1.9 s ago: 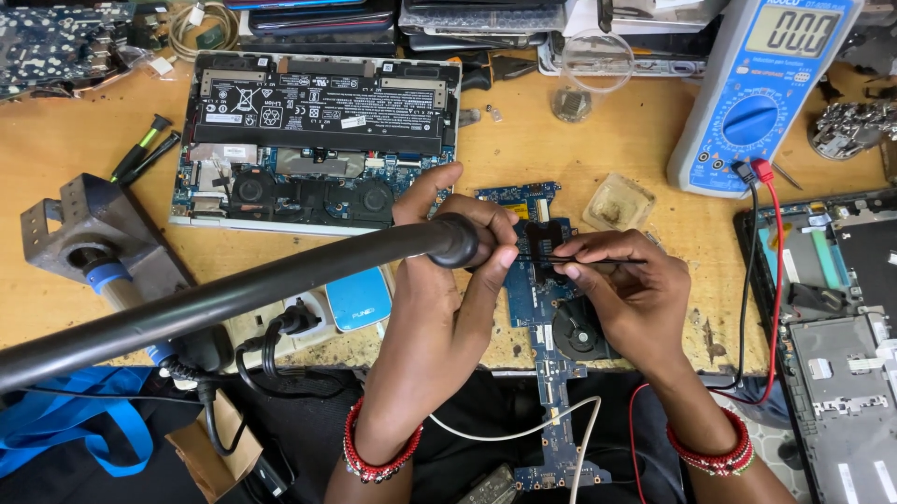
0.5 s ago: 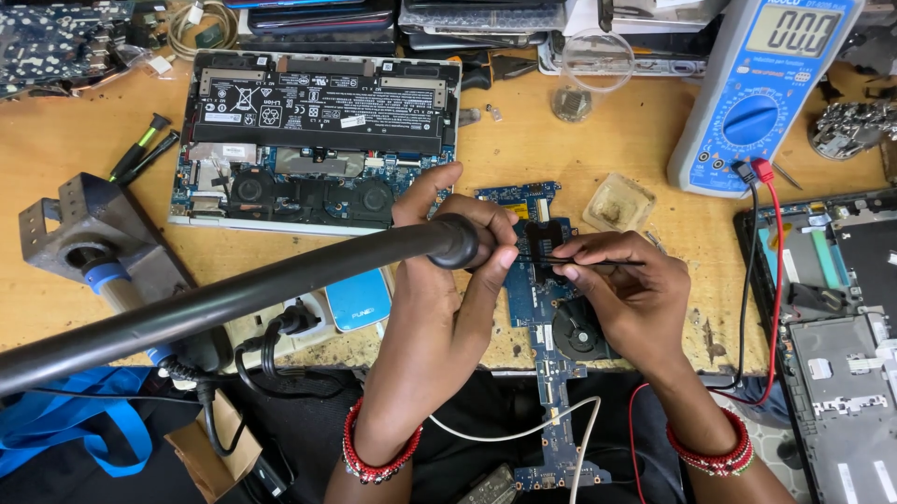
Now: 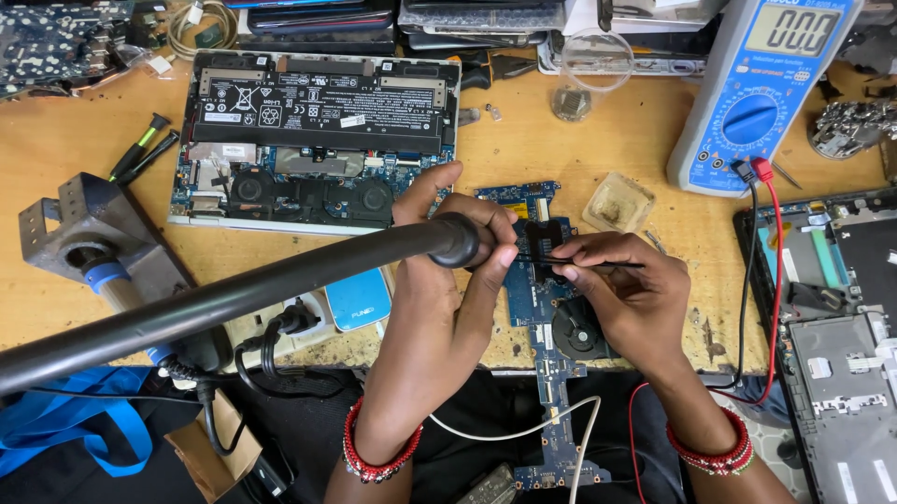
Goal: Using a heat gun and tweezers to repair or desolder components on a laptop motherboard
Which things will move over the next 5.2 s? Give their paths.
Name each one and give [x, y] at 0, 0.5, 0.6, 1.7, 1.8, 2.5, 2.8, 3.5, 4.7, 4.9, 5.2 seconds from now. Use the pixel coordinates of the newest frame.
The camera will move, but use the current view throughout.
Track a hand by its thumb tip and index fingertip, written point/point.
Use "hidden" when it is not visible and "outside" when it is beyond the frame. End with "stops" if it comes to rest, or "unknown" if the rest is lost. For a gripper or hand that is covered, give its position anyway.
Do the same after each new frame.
black tweezers: [594, 263] [595, 264] [595, 264] [603, 256] [612, 253] [690, 287] [694, 293] [722, 302] [713, 313] stops
right hand: [563, 270]/[580, 266] [564, 270]/[579, 266] [563, 270]/[578, 266] [576, 260]/[590, 257] [587, 256]/[605, 251] [700, 292]/[725, 273] [701, 298]/[722, 284] [708, 293]/[732, 304] [705, 307]/[731, 317] [710, 303]/[716, 310] [708, 299]/[711, 310]

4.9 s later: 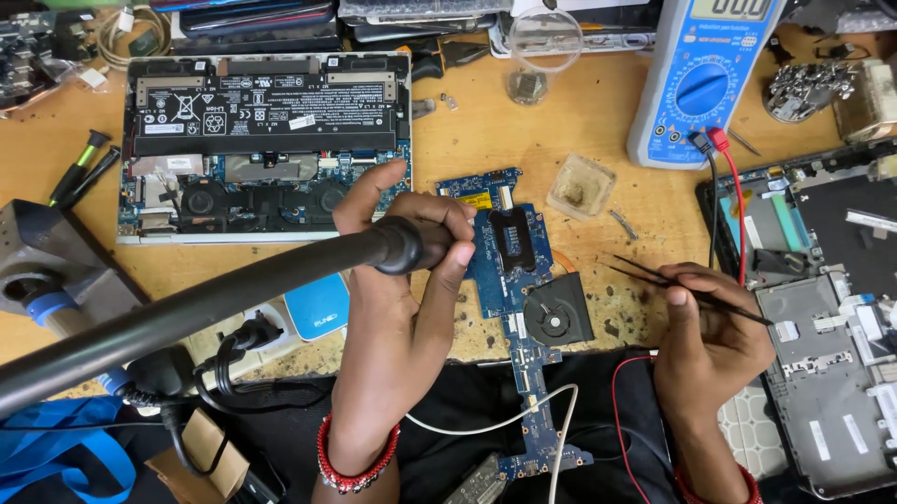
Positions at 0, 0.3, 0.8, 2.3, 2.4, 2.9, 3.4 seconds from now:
black tweezers: [687, 291] [687, 291] [680, 295] [560, 225] [563, 228] [557, 230] [551, 232]
right hand: [677, 280]/[684, 286] [676, 276]/[680, 287] [667, 283]/[684, 293] [529, 242]/[539, 226] [528, 242]/[540, 227] [522, 243]/[536, 231] [519, 246]/[530, 234]

